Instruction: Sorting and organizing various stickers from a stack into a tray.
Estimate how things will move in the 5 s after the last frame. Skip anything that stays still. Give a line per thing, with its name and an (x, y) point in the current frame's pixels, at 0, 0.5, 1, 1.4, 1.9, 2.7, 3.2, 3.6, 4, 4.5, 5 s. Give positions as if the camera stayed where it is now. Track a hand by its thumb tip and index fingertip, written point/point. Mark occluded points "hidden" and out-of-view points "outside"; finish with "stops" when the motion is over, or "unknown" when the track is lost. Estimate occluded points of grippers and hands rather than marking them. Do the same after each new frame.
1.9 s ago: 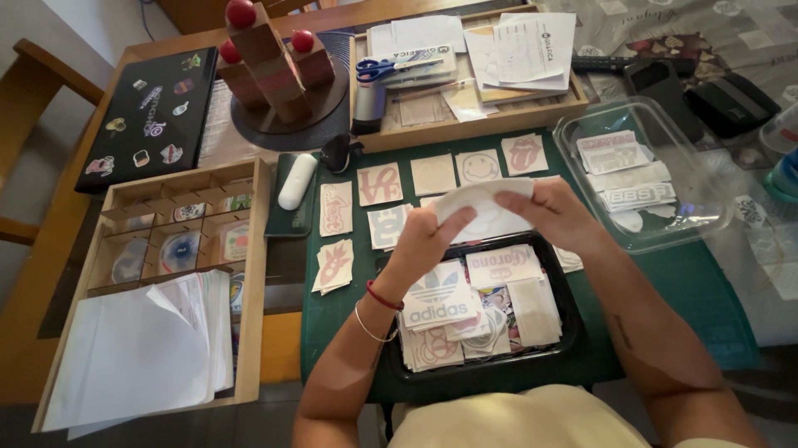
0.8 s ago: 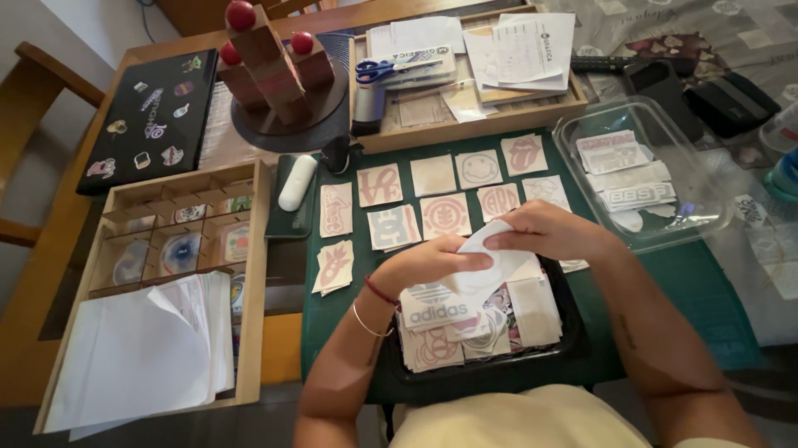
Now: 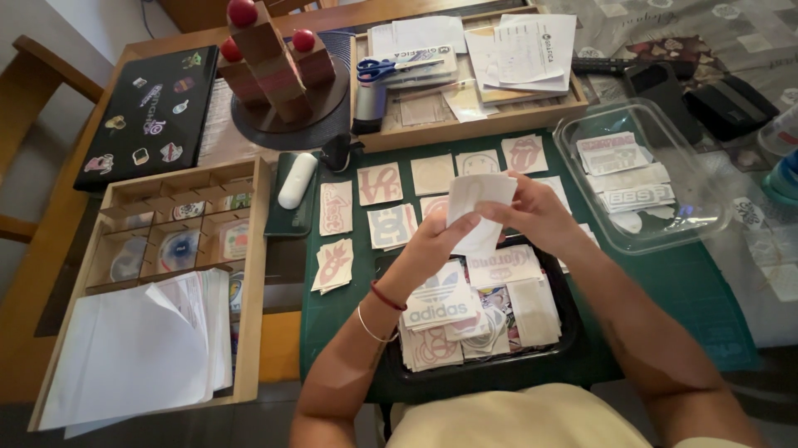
stack of white hand-design stickers: (479, 214) (485, 220) (482, 220) (482, 216) (481, 222) (479, 224) (482, 225) (479, 227) (485, 232) stops
left hand: (479, 213)/(491, 218) (480, 228)/(486, 238) (481, 228)/(488, 242) (483, 219)/(464, 237) (479, 216)/(461, 243) (478, 218)/(462, 220) (467, 211)/(453, 233) (473, 212)/(464, 217) (464, 207)/(469, 217) (472, 211)/(474, 215) (465, 208)/(470, 216)
right hand: (482, 209)/(483, 191) (494, 202)/(499, 229) (495, 200)/(507, 233) (491, 204)/(499, 221) (489, 205)/(519, 228) (486, 211)/(497, 226) (490, 209)/(501, 223) (482, 215)/(500, 228) stops

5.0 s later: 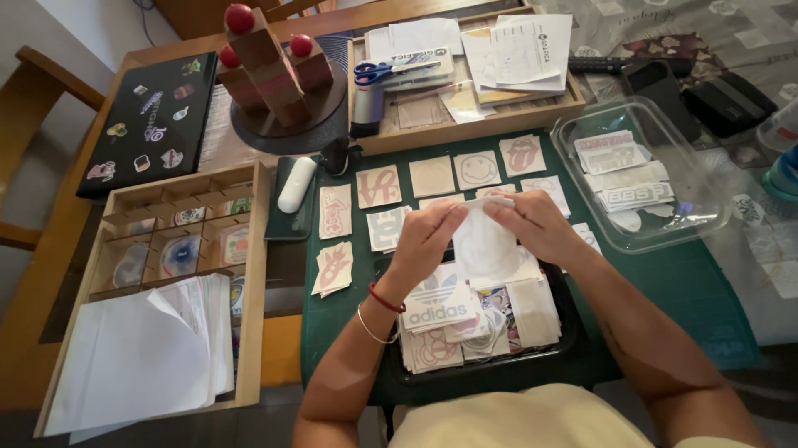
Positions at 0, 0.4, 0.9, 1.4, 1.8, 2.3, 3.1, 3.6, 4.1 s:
stack of white hand-design stickers: (485, 238) (486, 243) (482, 242) (477, 222) (478, 222) (476, 219) (472, 206) stops
left hand: (462, 210)/(468, 217) (467, 214)/(473, 219) (459, 211)/(464, 228) (467, 209)/(453, 231) (466, 215)/(456, 227) (464, 213)/(449, 231) (470, 213)/(458, 223) (469, 215)/(466, 212) (462, 214)/(453, 233)
right hand: (484, 203)/(503, 231) (478, 209)/(484, 223) (488, 201)/(495, 224) (479, 218)/(491, 229) (482, 212)/(496, 223) (493, 203)/(496, 218) (477, 208)/(476, 198) (482, 214)/(483, 210) (483, 204)/(481, 215)

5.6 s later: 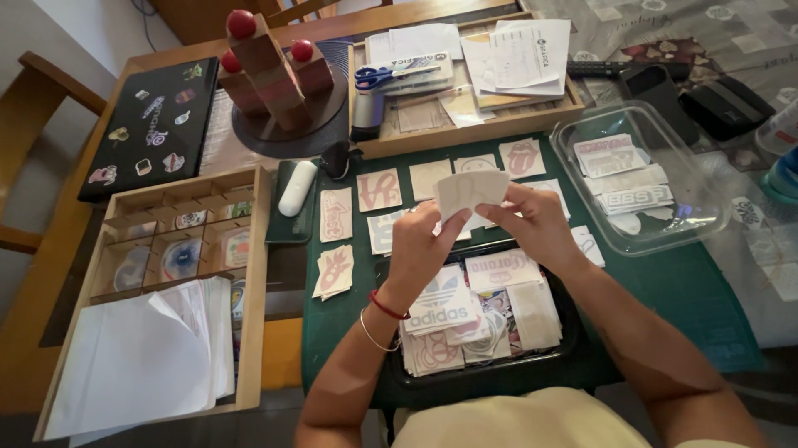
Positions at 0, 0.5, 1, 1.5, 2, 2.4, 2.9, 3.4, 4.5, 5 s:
stack of white hand-design stickers: (471, 199) (472, 199) (474, 198) (470, 186) stops
right hand: (479, 208)/(475, 193) (487, 208)/(482, 198) (486, 207)/(497, 216) (486, 204)/(499, 214) (480, 214)/(481, 207) (480, 215)/(483, 207) (475, 212)/(476, 198) (484, 212)/(485, 209) (475, 214)/(478, 204) (485, 214)/(494, 212)

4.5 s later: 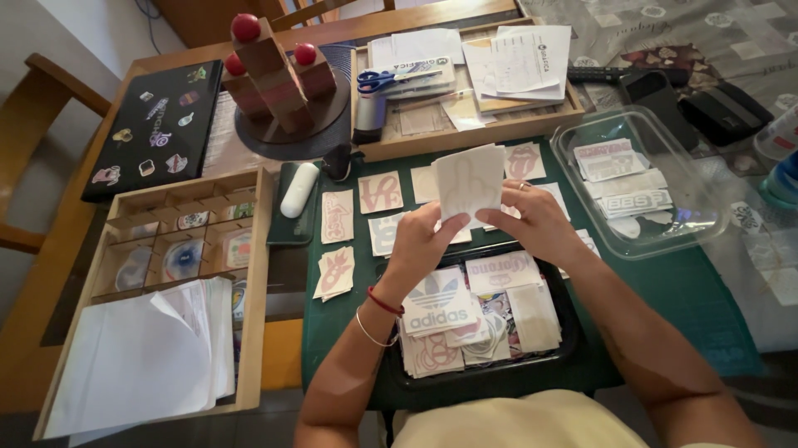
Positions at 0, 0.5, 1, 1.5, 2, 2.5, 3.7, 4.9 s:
stack of white hand-design stickers: (470, 185) (468, 188) (478, 198) (475, 199) (453, 185) (467, 197) (481, 183) (479, 187)
single white middle-finger sticker: hidden hidden hidden (484, 194) (523, 166) (499, 190) hidden hidden
left hand: (468, 219)/(456, 219) (466, 214)/(464, 216) (472, 218)/(471, 223) (467, 216)/(467, 219) (449, 203)/(448, 216) (456, 212)/(454, 219) (464, 212)/(472, 210) (470, 215)/(458, 226)
right hand: (475, 216)/(478, 206) (485, 216)/(494, 214) (485, 200)/(501, 207) (499, 189)/(516, 199) (548, 156)/(541, 172) (514, 180)/(513, 183) (487, 198)/(488, 185) (471, 212)/(473, 201)

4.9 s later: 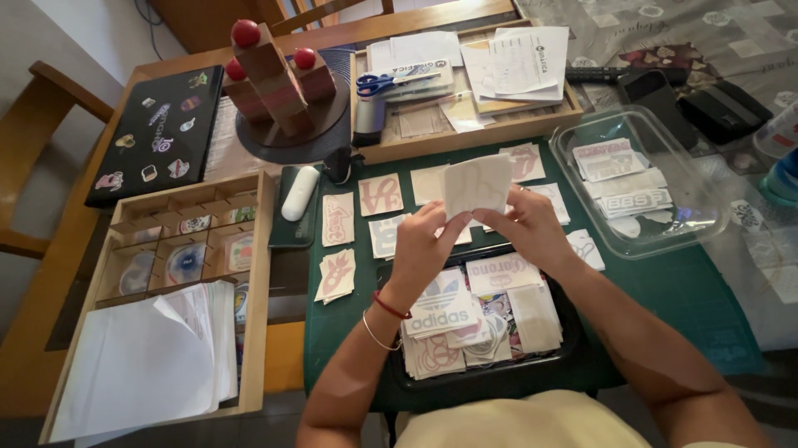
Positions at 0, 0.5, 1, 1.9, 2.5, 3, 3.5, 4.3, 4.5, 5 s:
stack of white hand-design stickers: (478, 188) (474, 189) (476, 190) (474, 207) (475, 204) (475, 203) (475, 207) (470, 208) stops
right hand: (471, 213)/(473, 202) (482, 214)/(477, 203) (479, 208)/(480, 211) (483, 219)/(482, 215) (477, 217)/(480, 205) (474, 216)/(474, 203) (486, 214)/(485, 210) (486, 214)/(490, 212) (472, 215)/(476, 204) (478, 219)/(479, 210)

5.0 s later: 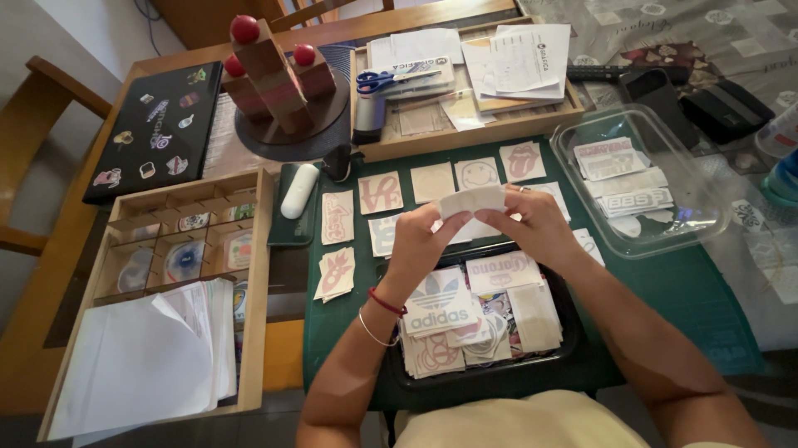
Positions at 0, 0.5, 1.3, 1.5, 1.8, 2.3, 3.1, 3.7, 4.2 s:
stack of white hand-design stickers: (473, 212) (472, 215) (478, 219) (479, 224) (477, 226) (475, 225) (470, 229) (468, 224) (476, 229)
left hand: (471, 218)/(455, 222) (463, 218)/(457, 225) (468, 221)/(449, 240) (474, 224)/(450, 240) (474, 219)/(461, 233) (470, 217)/(474, 212) (459, 214)/(443, 240) (466, 207)/(459, 223) (471, 216)/(478, 211)
right hand: (479, 217)/(480, 208) (486, 216)/(482, 206) (489, 213)/(483, 204) (488, 215)/(489, 221) (479, 217)/(484, 220) (481, 213)/(478, 210) (484, 208)/(487, 223) (487, 211)/(484, 210) (479, 214)/(479, 212)

